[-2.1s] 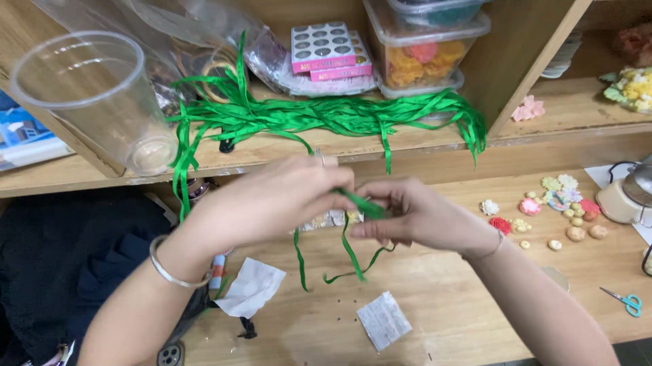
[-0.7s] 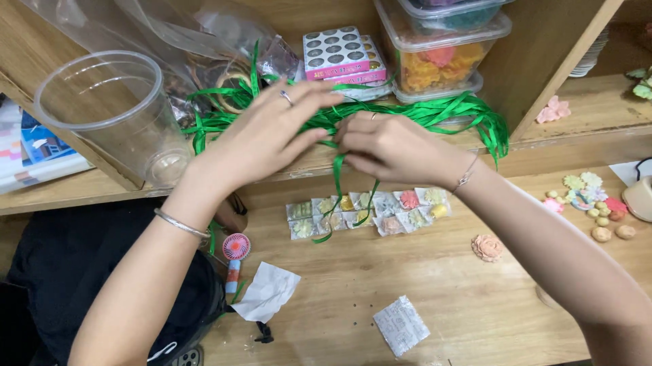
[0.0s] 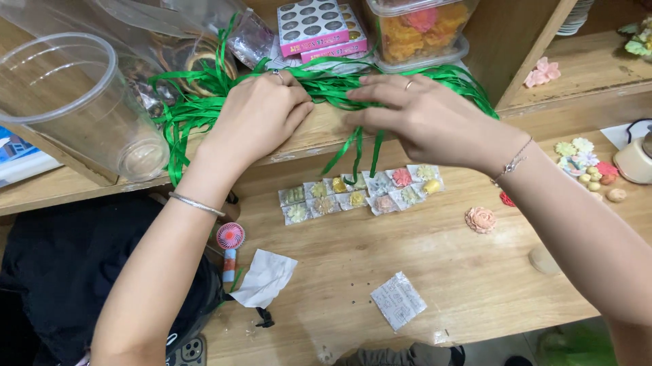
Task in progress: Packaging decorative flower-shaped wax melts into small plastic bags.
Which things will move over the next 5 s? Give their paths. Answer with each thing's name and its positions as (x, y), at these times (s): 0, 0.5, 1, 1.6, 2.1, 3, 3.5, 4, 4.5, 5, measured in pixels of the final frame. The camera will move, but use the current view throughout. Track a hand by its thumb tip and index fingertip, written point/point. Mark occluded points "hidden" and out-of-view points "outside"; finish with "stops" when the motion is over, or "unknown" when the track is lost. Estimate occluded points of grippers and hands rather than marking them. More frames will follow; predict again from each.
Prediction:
green satin ribbon strand: (357, 137) (356, 146) (329, 83) hidden hidden hidden hidden hidden hidden hidden
small printed plastic bag: (398, 300) (398, 300) (398, 300) (398, 300) (391, 300) (384, 290) (417, 288) (455, 296) (432, 292) (428, 295)
left hand: (309, 107)/(301, 105) (381, 150)/(347, 101) (272, 91)/(286, 84) (274, 185)/(265, 126) (303, 349)/(294, 327) (383, 300)/(349, 254) (434, 286)/(400, 239) (474, 273)/(463, 265) (428, 253)/(429, 258) (439, 270)/(443, 261)
right hand: (395, 130)/(346, 120) (370, 146)/(367, 130) (367, 83)/(380, 76) (445, 177)/(448, 155) (398, 319)/(394, 293) (402, 302)/(402, 289) (450, 278)/(449, 256) (472, 276)/(475, 267) (438, 280)/(445, 254) (425, 307)/(422, 285)

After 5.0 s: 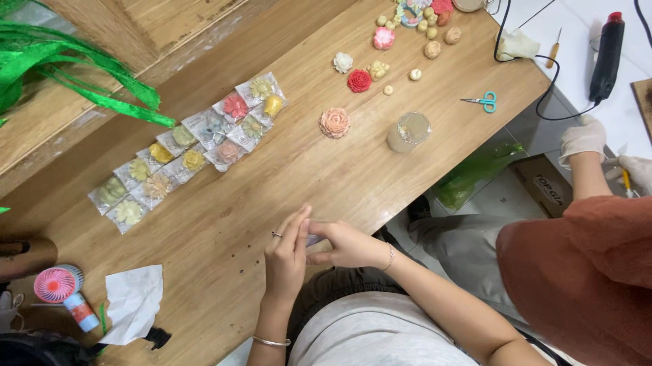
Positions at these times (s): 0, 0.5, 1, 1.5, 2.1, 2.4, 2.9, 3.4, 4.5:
small printed plastic bag: (313, 240) (327, 250) (323, 233) (330, 240) (340, 212) (333, 221) (309, 257) (284, 281) (262, 279)
white flower wax melt: (342, 62) (342, 62) (342, 62) (338, 70) (340, 58) (325, 97) (297, 163) (277, 177) (225, 205)
left hand: (306, 222)/(308, 208) (351, 281)/(334, 212) (350, 243)/(319, 200) (357, 237)/(316, 209) (364, 219)/(331, 182) (352, 236)/(324, 196) (324, 274)/(295, 234) (298, 300)/(268, 261) (272, 299)/(249, 257)
right hand: (308, 260)/(300, 237) (327, 271)/(321, 264) (361, 122)/(355, 112) (334, 82)/(343, 53) (336, 79)/(343, 39) (327, 125)/(332, 67) (326, 164)/(293, 132) (304, 157)/(261, 158) (249, 205)/(220, 178)

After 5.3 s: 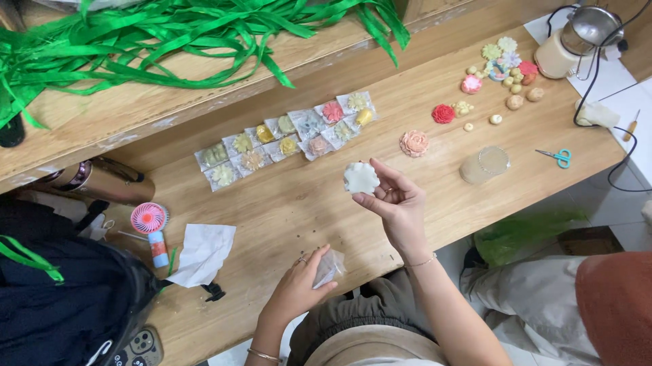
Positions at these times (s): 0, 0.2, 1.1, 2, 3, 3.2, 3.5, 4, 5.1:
small printed plastic bag: (328, 267) (336, 256) (381, 259) (387, 247) (342, 209) (333, 202) (355, 200) (355, 215) (337, 260)
white flower wax melt: (361, 178) (367, 175) (366, 179) (391, 162) (393, 155) (405, 153) (419, 170) (385, 150) (356, 161)
left hand: (335, 285)/(326, 244) (345, 273)/(332, 232) (398, 268)/(365, 239) (403, 258)/(375, 226) (364, 220)/(327, 184) (360, 210)/(317, 171) (370, 217)/(340, 168) (365, 230)/(345, 185) (348, 268)/(322, 234)
right hand: (360, 197)/(371, 161) (367, 193)/(378, 156) (399, 167)/(365, 159) (425, 140)/(395, 140) (420, 145)/(402, 129) (418, 152)/(404, 134) (429, 163)/(409, 168) (406, 189)/(402, 191) (356, 169)/(363, 151)

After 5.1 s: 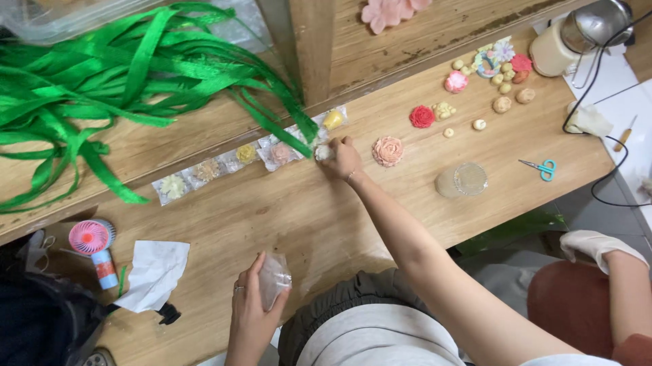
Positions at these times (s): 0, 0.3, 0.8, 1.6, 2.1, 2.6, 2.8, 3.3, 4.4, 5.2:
small printed plastic bag: (274, 280) (290, 235) (322, 227) (346, 257) (319, 237) (320, 240) (332, 231) (341, 231) (347, 253) (325, 264)
white flower wax melt: (323, 153) (341, 174) (340, 206) (348, 255) (334, 225) (335, 243) (345, 230) (342, 228) (341, 262) hidden
left hand: (286, 288)/(260, 251) (300, 249)/(275, 205) (316, 251)/(306, 197) (346, 279)/(344, 230) (279, 241)/(262, 217) (311, 244)/(286, 229) (332, 243)/(324, 228) (351, 249)/(342, 229) (306, 257)/(324, 241) (330, 272)/(324, 252)
right hand: (322, 163)/(330, 143) (337, 183)/(346, 164) (340, 219)/(338, 197) (353, 241)/(348, 237) (351, 227)/(346, 213) (356, 243)/(349, 231) (365, 233)/(358, 220) (362, 236)/(355, 219) (374, 234)/(371, 210) (331, 281)/(337, 269)

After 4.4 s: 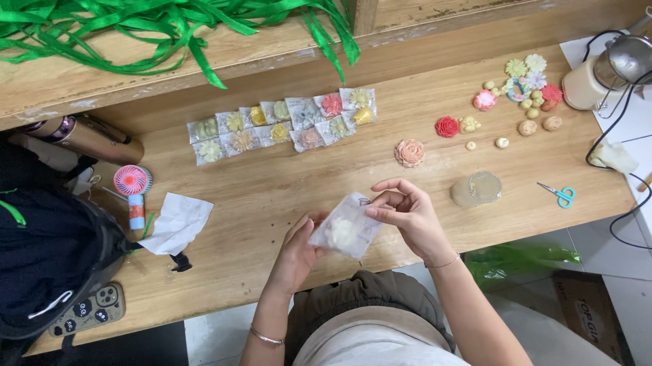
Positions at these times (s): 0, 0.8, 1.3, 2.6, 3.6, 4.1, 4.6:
small printed plastic bag: (346, 226) (323, 233) (303, 245) (319, 227) (407, 194) (411, 181) (407, 198)
white flower wax melt: (340, 234) hidden hidden (320, 239) (403, 209) (408, 197) hidden
left hand: (309, 222)/(327, 214) (328, 243)/(326, 223) (308, 257)/(308, 236) (303, 212)/(312, 223) (411, 218)/(403, 190) (412, 203)/(405, 174) (405, 211)/(393, 192)
right hand: (374, 211)/(375, 190) (328, 250)/(336, 239) (304, 260)/(309, 248) (340, 225)/(357, 192) (412, 185)/(405, 184) (414, 177)/(409, 177) (416, 187)/(410, 182)

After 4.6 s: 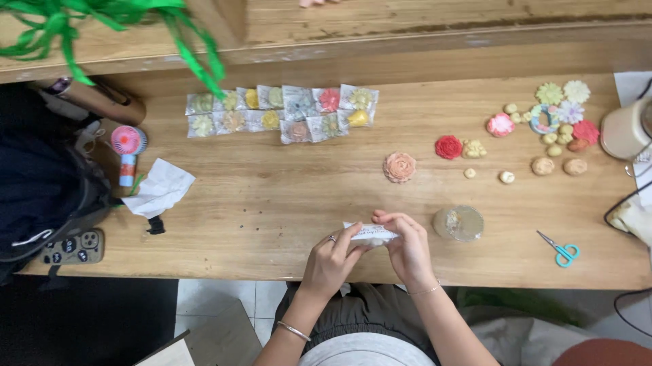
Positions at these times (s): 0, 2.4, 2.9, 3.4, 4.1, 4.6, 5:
small printed plastic bag: (370, 234) (198, 138) stops
small printed plastic bag: hidden hidden hidden hidden outside outside (289, 171)
left hand: (366, 247)/(357, 224) (254, 219)/(251, 211) outside outside outside outside (52, 166)/(50, 36)
right hand: (391, 222)/(386, 215) outside/(228, 360) outside outside outside outside (276, 231)/(296, 220)

